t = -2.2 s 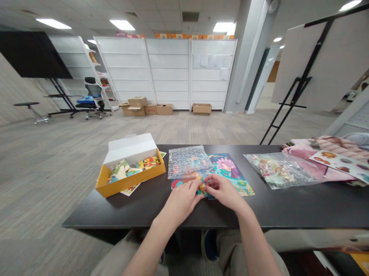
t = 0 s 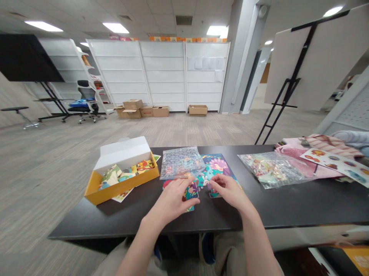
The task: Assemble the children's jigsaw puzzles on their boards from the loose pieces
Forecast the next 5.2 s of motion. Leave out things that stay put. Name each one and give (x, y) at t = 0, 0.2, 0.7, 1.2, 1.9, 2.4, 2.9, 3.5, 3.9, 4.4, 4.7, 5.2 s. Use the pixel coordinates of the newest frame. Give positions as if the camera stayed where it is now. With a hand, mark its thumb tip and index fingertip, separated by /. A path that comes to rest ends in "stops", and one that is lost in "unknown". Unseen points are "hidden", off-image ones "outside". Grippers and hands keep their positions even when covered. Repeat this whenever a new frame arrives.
stack of multicolored puzzle pieces: (191, 195) (187, 201) (182, 199) (182, 199) (188, 201) (192, 202) hidden hidden hidden (202, 201) stops
green and blue puzzle pieces: hidden hidden hidden hidden (225, 190) (228, 189) (231, 189) (233, 186) (227, 186) (238, 190) (237, 188) (237, 187)
left hand: (197, 202)/(197, 183) (193, 213)/(192, 193) (215, 201)/(213, 191) (214, 193)/(213, 188) (191, 206)/(192, 193) (195, 209)/(195, 196) (222, 204)/(219, 190) (230, 192)/(225, 188) (225, 194)/(226, 181) (205, 207)/(205, 193) (203, 211)/(203, 196) (200, 213)/(203, 197)
right hand: (209, 182)/(211, 186) (213, 180)/(214, 183) (221, 179)/(221, 183) (220, 180)/(221, 185) (219, 179)/(219, 182) (228, 177)/(228, 180) (234, 180)/(234, 184) (234, 180)/(233, 185) (226, 185)/(227, 183) (237, 191)/(243, 186) (234, 190)/(238, 186) (236, 191)/(238, 183)

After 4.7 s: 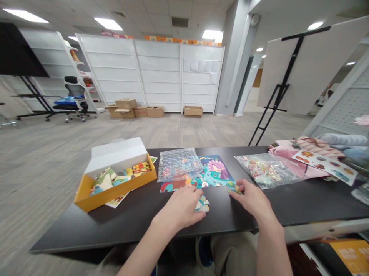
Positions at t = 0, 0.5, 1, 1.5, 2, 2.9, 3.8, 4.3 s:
stack of multicolored puzzle pieces: (202, 204) (201, 206) (200, 205) (200, 205) (200, 205) (200, 200) (198, 180) (186, 175)
green and blue puzzle pieces: (235, 189) (234, 188) (234, 187) (233, 187) (234, 187) (207, 195) hidden hidden
left hand: (203, 213)/(202, 199) (200, 216)/(202, 199) (197, 214)/(198, 198) (197, 213)/(197, 198) (197, 213)/(197, 198) (196, 211)/(198, 183) (186, 186)/(182, 177) (177, 183)/(182, 165)
right hand: (232, 191)/(236, 187) (234, 192)/(236, 184) (232, 191)/(236, 185) (232, 191)/(230, 183) (232, 191)/(231, 185) (203, 195)/(207, 192) (201, 177)/(202, 178) (183, 174)/(183, 168)

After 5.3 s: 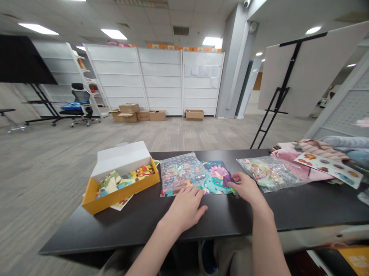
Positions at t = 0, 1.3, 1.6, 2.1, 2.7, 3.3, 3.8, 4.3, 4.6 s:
purple and blue puzzle pieces: (232, 182) (204, 186) (203, 183) (204, 182) (200, 188) (196, 185) (188, 179) hidden hidden
left hand: (207, 207)/(206, 195) (204, 183)/(197, 185) (200, 181)/(194, 180) (196, 180)/(190, 182) (198, 185)/(196, 178) (180, 186)/(185, 181) (179, 185)/(185, 172) (215, 212)/(213, 203) (212, 209)/(211, 203)
right hand: (230, 182)/(231, 179) (209, 193)/(210, 183) (208, 186)/(212, 184) (216, 185)/(218, 183) (203, 185)/(203, 185) (201, 182)/(202, 182) (191, 188)/(187, 172) (227, 184)/(225, 188) (223, 183)/(224, 184)

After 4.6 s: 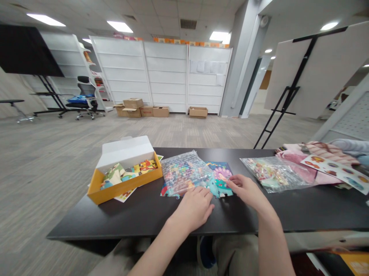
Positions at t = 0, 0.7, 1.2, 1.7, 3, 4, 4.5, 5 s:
clear printed zip bag: (184, 172) (184, 172) (185, 170) (185, 164) (185, 165) (186, 170) stops
teal and pink puzzle pieces: (224, 184) (223, 185) (220, 183) (195, 180) hidden hidden hidden hidden
red and teal puzzle piece: (166, 192) (166, 192) (166, 192) (166, 192) (166, 192) (167, 197) (168, 198) (171, 198)
left hand: (214, 206)/(213, 200) (208, 200)/(204, 193) (200, 186)/(198, 188) (183, 179)/(189, 170) (197, 191)/(193, 183) (202, 196)/(195, 189) (205, 199)/(198, 191) (210, 201)/(209, 188)
right hand: (225, 181)/(227, 183) (224, 183)/(223, 184) (223, 180)/(221, 180) (196, 182)/(194, 171) (219, 192)/(219, 188) (219, 192)/(221, 189) (218, 187)/(214, 182) (220, 186)/(215, 182)

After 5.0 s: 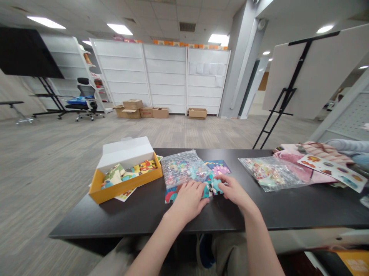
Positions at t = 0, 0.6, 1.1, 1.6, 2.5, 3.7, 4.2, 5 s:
stack of teal and brown puzzle pieces: (213, 186) (210, 192) (210, 192) (209, 190) (210, 193) (204, 194) (205, 195) (191, 198)
left hand: (209, 200)/(208, 187) (206, 202)/(207, 189) (205, 200)/(203, 197) (204, 202)/(205, 192) (195, 199)/(195, 194) (198, 199)/(201, 192) (192, 207)/(193, 193) (186, 205)/(189, 187)
right hand: (218, 185)/(213, 182) (209, 192)/(208, 188) (212, 195)/(210, 199) (208, 191)/(210, 188) (210, 194)/(211, 186) (201, 190)/(204, 190) (206, 191)/(207, 186) (190, 194)/(192, 190)

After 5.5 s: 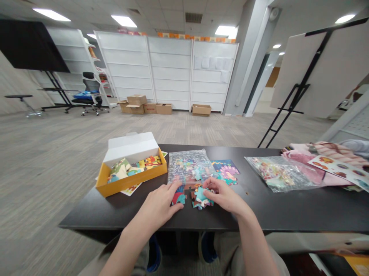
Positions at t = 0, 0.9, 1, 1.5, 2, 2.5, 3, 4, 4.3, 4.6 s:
stack of teal and brown puzzle pieces: (201, 198) (200, 200) (201, 201) (201, 200) (200, 199) (203, 187) (208, 179) (217, 176) (200, 183) (193, 175)
red and teal puzzle piece: (179, 196) (179, 188) (183, 187) (181, 187) (180, 187) hidden hidden hidden hidden hidden
left hand: (179, 204)/(182, 186) (175, 191)/(181, 181) (178, 191)/(181, 185) (177, 189)/(179, 187) (180, 186)/(177, 184) (190, 195)/(192, 195) (209, 193)/(200, 169) (189, 186)/(188, 185) (185, 183)/(190, 168) (186, 186)/(192, 167)
right hand: (201, 192)/(203, 190) (201, 195)/(201, 192) (201, 195)/(201, 192) (201, 193)/(201, 191) (200, 193)/(201, 190) (211, 182)/(209, 179) (215, 172)/(214, 166) (220, 173)/(219, 174) (200, 182)/(201, 182) (189, 180)/(184, 170)

